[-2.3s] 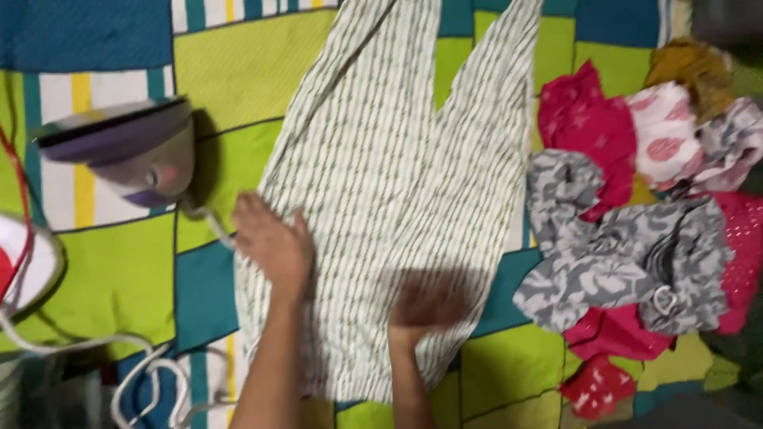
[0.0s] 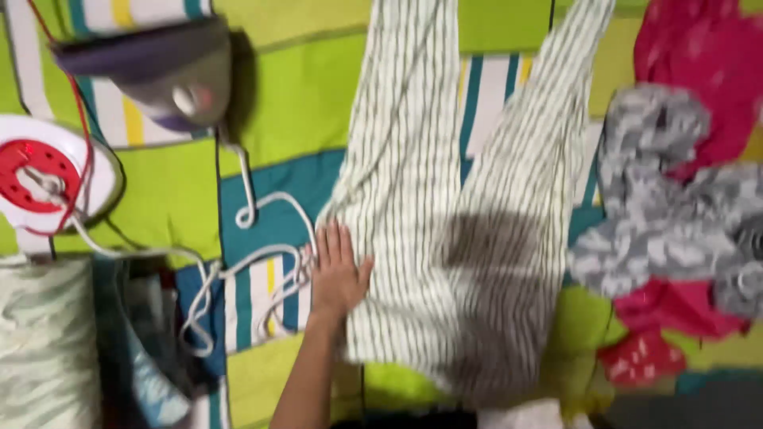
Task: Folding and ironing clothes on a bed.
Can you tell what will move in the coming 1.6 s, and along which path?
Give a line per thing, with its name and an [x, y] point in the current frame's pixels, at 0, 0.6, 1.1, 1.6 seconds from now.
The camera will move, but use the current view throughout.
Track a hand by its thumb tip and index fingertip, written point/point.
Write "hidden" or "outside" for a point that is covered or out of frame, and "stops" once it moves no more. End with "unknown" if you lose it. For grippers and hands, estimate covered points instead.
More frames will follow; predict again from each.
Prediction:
white striped pants: [453, 226] [457, 220] [457, 212] [450, 204]
left hand: [367, 258]/[338, 226] [376, 238]/[360, 205] [381, 104]/[365, 94] [338, 31]/[322, 31]

